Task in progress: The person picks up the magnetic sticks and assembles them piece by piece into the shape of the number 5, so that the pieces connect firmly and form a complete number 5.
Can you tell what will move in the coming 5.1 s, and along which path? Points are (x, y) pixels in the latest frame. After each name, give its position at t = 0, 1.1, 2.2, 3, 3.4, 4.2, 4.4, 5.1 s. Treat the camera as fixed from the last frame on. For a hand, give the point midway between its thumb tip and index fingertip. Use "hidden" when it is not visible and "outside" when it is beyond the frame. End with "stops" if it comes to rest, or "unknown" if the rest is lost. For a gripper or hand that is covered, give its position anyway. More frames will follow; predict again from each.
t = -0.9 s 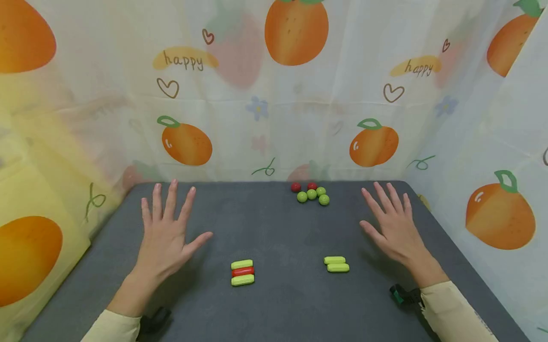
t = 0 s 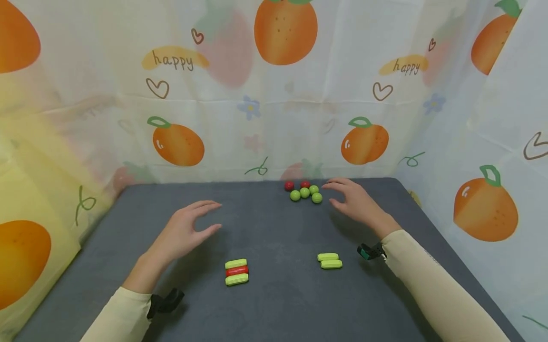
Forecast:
green magnetic ball: (317, 198) (320, 198) (296, 214) (294, 218) (291, 218) stops
yellow-green magnetic stick: (235, 263) (235, 263) (236, 262) (246, 240) (259, 222) (277, 219) stops
left hand: (218, 218) (231, 250) (233, 260) (242, 242) (255, 223) (273, 218) (273, 218) (276, 211)
right hand: (321, 195) (314, 201) (290, 214) (287, 218) (284, 218) stops

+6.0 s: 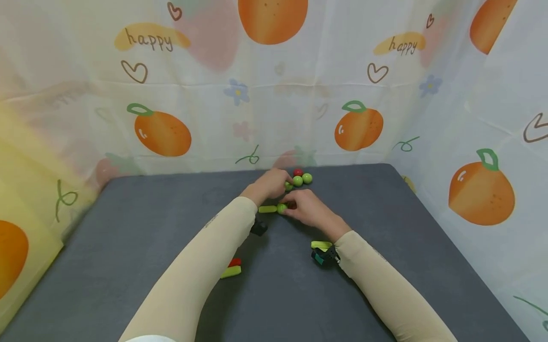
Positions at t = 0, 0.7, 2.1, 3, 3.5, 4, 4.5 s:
green magnetic ball: (288, 184) (277, 187) (251, 209) stops
left hand: (283, 185) (275, 186) (248, 208) stops
right hand: (275, 209) (275, 208) (275, 208) (284, 200) (306, 217) (313, 241) (310, 234)

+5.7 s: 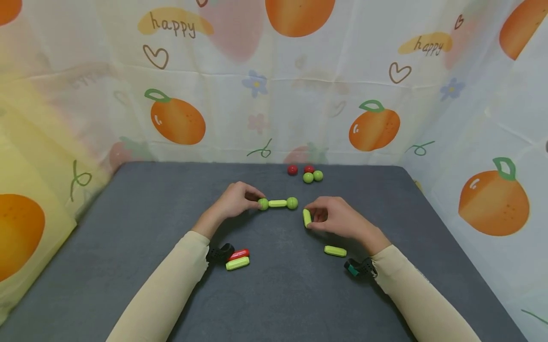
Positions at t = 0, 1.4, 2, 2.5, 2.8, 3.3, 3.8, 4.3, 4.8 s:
yellow-green magnetic stick: (307, 219) (288, 217) (268, 216) (264, 215) stops
right hand: (301, 220) (281, 218) (262, 217) (259, 217) (258, 216) (258, 217) (259, 217) (263, 212) (298, 178)

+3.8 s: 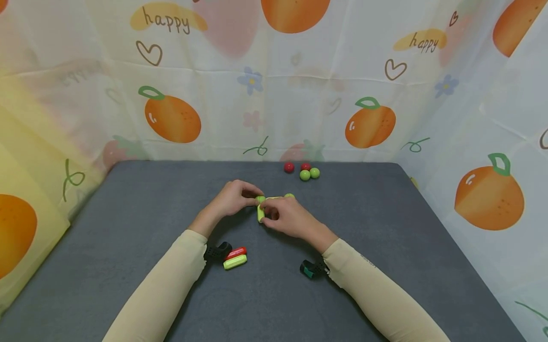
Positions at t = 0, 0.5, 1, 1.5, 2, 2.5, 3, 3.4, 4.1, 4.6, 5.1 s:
green magnetic ball: (305, 175) (305, 175) (305, 175) (304, 175) (303, 174) (300, 179) (299, 179) (304, 180) (305, 184) (303, 182) (295, 187)
right hand: (256, 215) (260, 209) (294, 175) (299, 169) (298, 175) (293, 179) (293, 178) (298, 178) (299, 181) (298, 181) (291, 186)

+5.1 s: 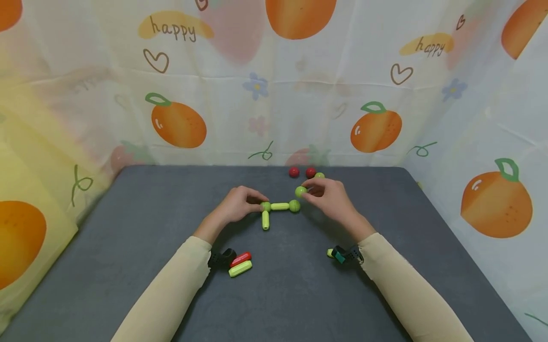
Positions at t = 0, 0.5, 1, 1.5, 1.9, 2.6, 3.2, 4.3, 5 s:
green magnetic ball: (301, 192) (297, 201) (290, 211) (281, 224) (276, 230) (269, 233) stops
right hand: (296, 191) (291, 201) (284, 210) (275, 223) (271, 230) (264, 232) (263, 232) (283, 219) (323, 223)

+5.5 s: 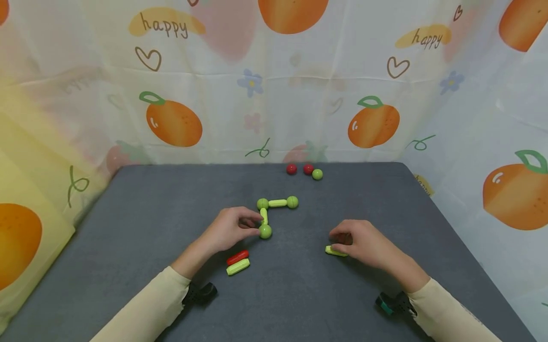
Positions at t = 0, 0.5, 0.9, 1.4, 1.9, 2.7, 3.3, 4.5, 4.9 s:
yellow-green magnetic stick: (337, 251) (334, 250) (333, 245) (329, 240) (316, 232) (297, 225) (285, 229) (281, 230) (280, 229)
right hand: (325, 243) (324, 249) (322, 246) (318, 242) (307, 233) (289, 225) (277, 229) stops

